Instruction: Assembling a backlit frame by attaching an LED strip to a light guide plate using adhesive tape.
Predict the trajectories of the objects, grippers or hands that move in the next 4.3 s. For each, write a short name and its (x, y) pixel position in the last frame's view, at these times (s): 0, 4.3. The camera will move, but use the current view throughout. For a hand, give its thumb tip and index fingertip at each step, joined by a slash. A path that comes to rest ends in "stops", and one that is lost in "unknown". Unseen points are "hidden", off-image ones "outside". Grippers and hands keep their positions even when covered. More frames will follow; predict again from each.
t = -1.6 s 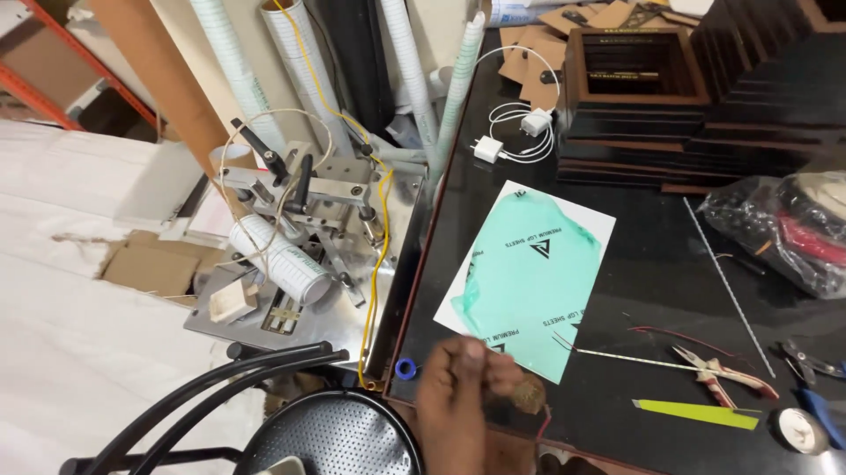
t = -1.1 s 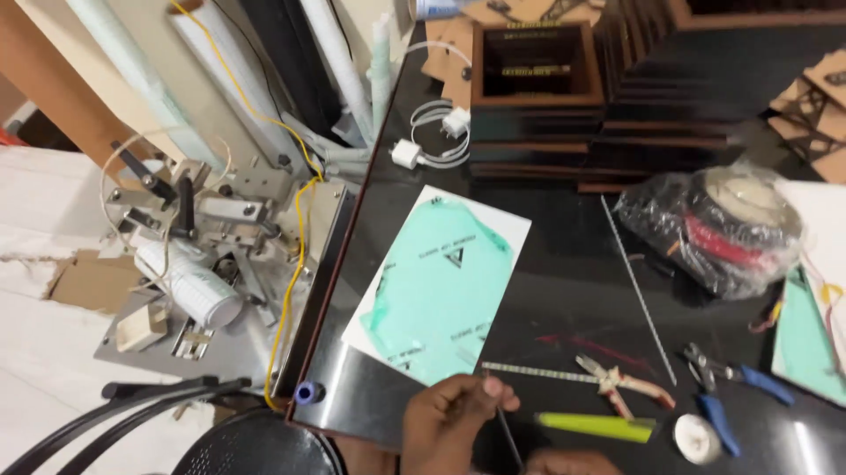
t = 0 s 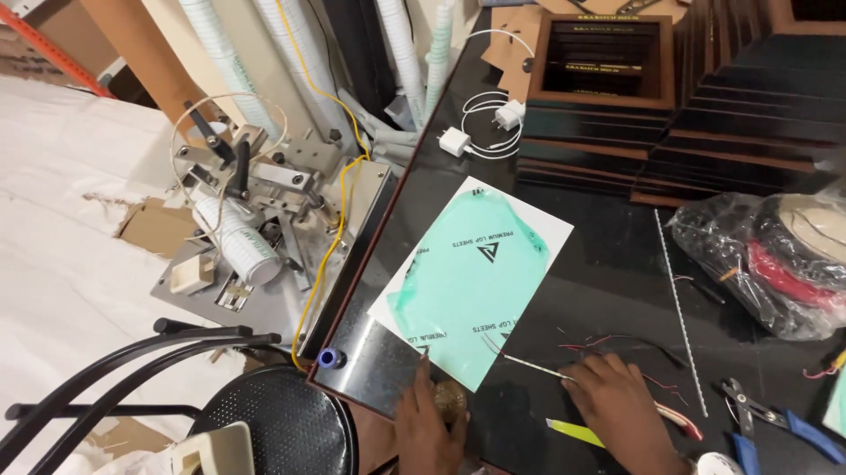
LED strip with red and black leads: (549, 371) (586, 431)
left hand: (465, 424)/(423, 357) (585, 444)/(591, 435)
right hand: (569, 391)/(566, 369) (587, 420)/(588, 424)

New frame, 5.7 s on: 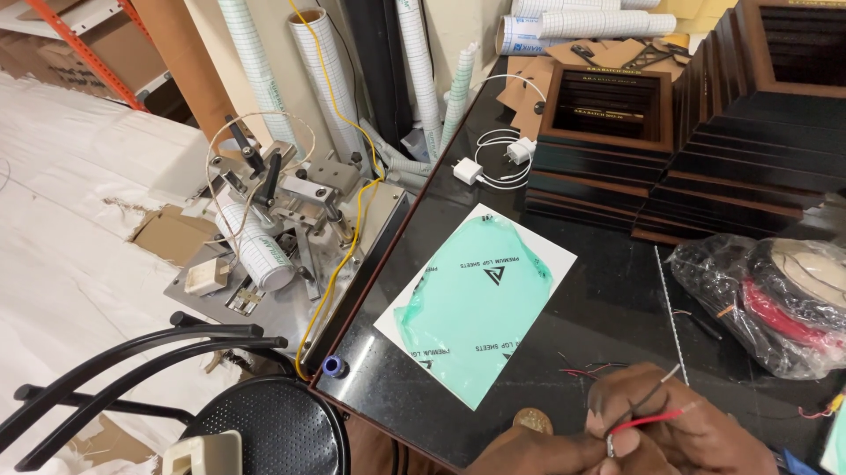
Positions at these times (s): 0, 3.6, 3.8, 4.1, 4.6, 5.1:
light guide plate with green film: (476, 303) (476, 303) (476, 303) (475, 304) (466, 286) (431, 279)
LED strip with red and black leads: (611, 449) (541, 421) (570, 371) (534, 348) (537, 328) (574, 298)
left hand: (604, 463)/(606, 461) (539, 377)/(508, 346) (460, 295)/(434, 269) (436, 275)/(405, 252) (427, 238)/(426, 257) (350, 265)/(360, 254)

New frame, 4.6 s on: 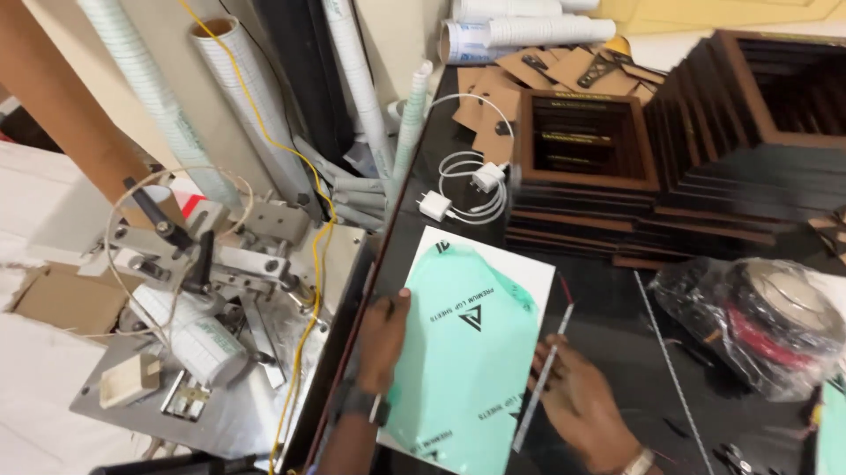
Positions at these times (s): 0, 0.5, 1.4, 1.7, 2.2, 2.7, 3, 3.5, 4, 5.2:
light guide plate with green film: (465, 350) (424, 379) outside outside outside outside outside outside outside outside
LED strip with red and black leads: (543, 377) (590, 350) (563, 347) (475, 421) (489, 422) (443, 450) (453, 427) (446, 421) (440, 427) (438, 413)
left hand: (409, 292)/(406, 310) (335, 388)/(341, 355) outside/(307, 439) outside/(267, 460) outside outside/(305, 461) (319, 465)/(317, 445) (320, 450)/(316, 424) (311, 450)/(311, 425) (311, 449)/(306, 430)
right hand: (561, 345)/(548, 346) (613, 341)/(590, 341) (647, 354)/(632, 350) (568, 370)/(561, 368) (584, 363)/(574, 360) (707, 413)/(688, 407) outside/(640, 412) (641, 433)/(627, 386) (636, 432)/(622, 400) (626, 403)/(606, 381)

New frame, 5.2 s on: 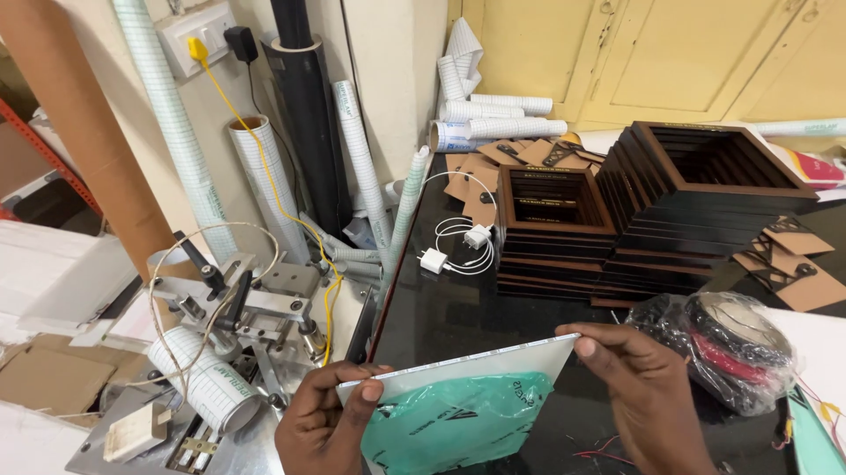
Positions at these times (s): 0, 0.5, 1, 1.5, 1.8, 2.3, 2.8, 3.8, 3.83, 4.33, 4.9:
light guide plate with green film: (452, 412) (461, 410) (456, 410) (457, 408) (462, 408) (458, 409) (462, 411) (488, 400) (487, 404) (468, 415) (470, 411)
LED strip with red and black leads: (460, 358) (463, 361) (458, 359) (460, 359) (463, 360) (462, 360) (464, 358) (494, 348) (494, 351) (470, 365) (480, 354)
left hand: (370, 383)/(362, 377) (368, 384)/(362, 382) (367, 382)/(361, 377) (369, 385)/(363, 378) (368, 386)/(362, 378) (369, 384)/(363, 379) (372, 379)/(366, 373) (380, 386)/(379, 378) (380, 387)/(379, 379) (377, 388)/(373, 380) (382, 375)/(381, 367)
right hand: (587, 343)/(574, 334) (582, 355)/(565, 348) (574, 358)/(564, 348) (577, 359)/(573, 343) (583, 363)/(571, 347) (592, 346)/(578, 329) (586, 346)/(575, 336) (599, 326)/(595, 329) (598, 330)/(595, 330) (595, 354)/(581, 341) (642, 356)/(631, 341)

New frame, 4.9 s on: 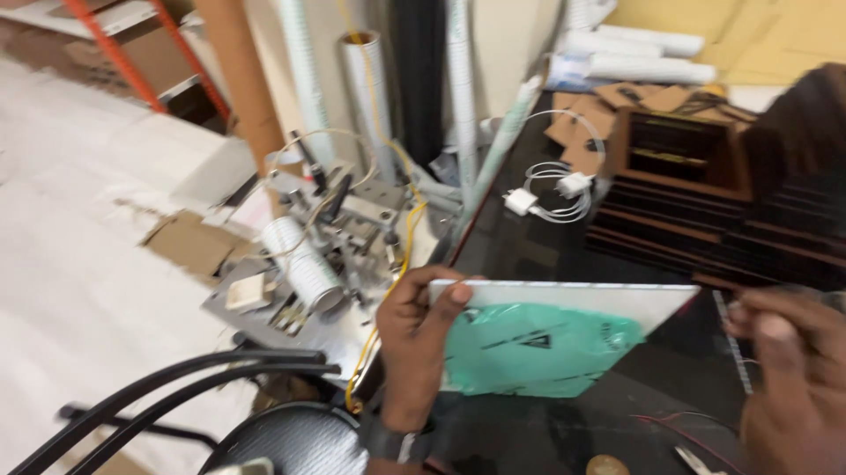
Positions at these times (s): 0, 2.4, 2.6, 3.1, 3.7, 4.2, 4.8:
light guide plate with green film: (545, 338) (470, 336) (476, 333) (472, 341) (473, 344) (472, 338) (466, 338)
LED strip with red and black leads: (566, 285) (471, 279) (482, 279) (480, 290) (477, 304) (473, 301) (467, 306)
cream tape dispenser: (242, 468) (518, 463) (691, 459) (634, 323) (639, 327) (639, 327) (636, 335)
left hand: (461, 285)/(460, 279) (388, 284)/(384, 273) (396, 284)/(390, 275) (395, 294)/(394, 287) (385, 306)/(379, 305) (382, 298)/(374, 299) (378, 302)/(371, 304)
right hand: (757, 327)/(745, 310) outside (783, 461)/(751, 450) (674, 369)/(656, 356) (663, 363)/(658, 371) (690, 391)/(681, 389) (690, 406)/(678, 401)

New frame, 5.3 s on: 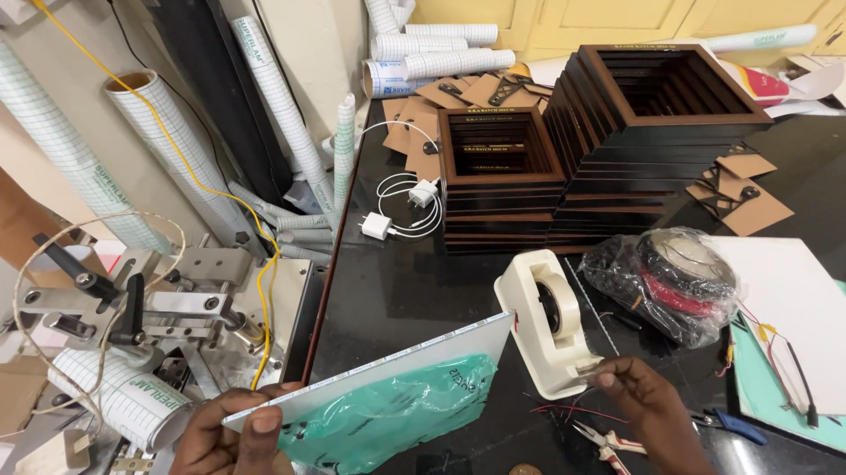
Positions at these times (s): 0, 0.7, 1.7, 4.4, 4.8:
LED strip with red and black leads: (377, 362) (370, 365) (369, 370) (392, 350) (387, 361)
left hand: (263, 407)/(256, 406) (257, 410)/(250, 406) (255, 414)/(247, 412) (282, 392)/(276, 382) (276, 401)/(270, 394)
right hand: (607, 377)/(600, 377) (629, 374)/(602, 383) (596, 408)/(584, 415) unknown

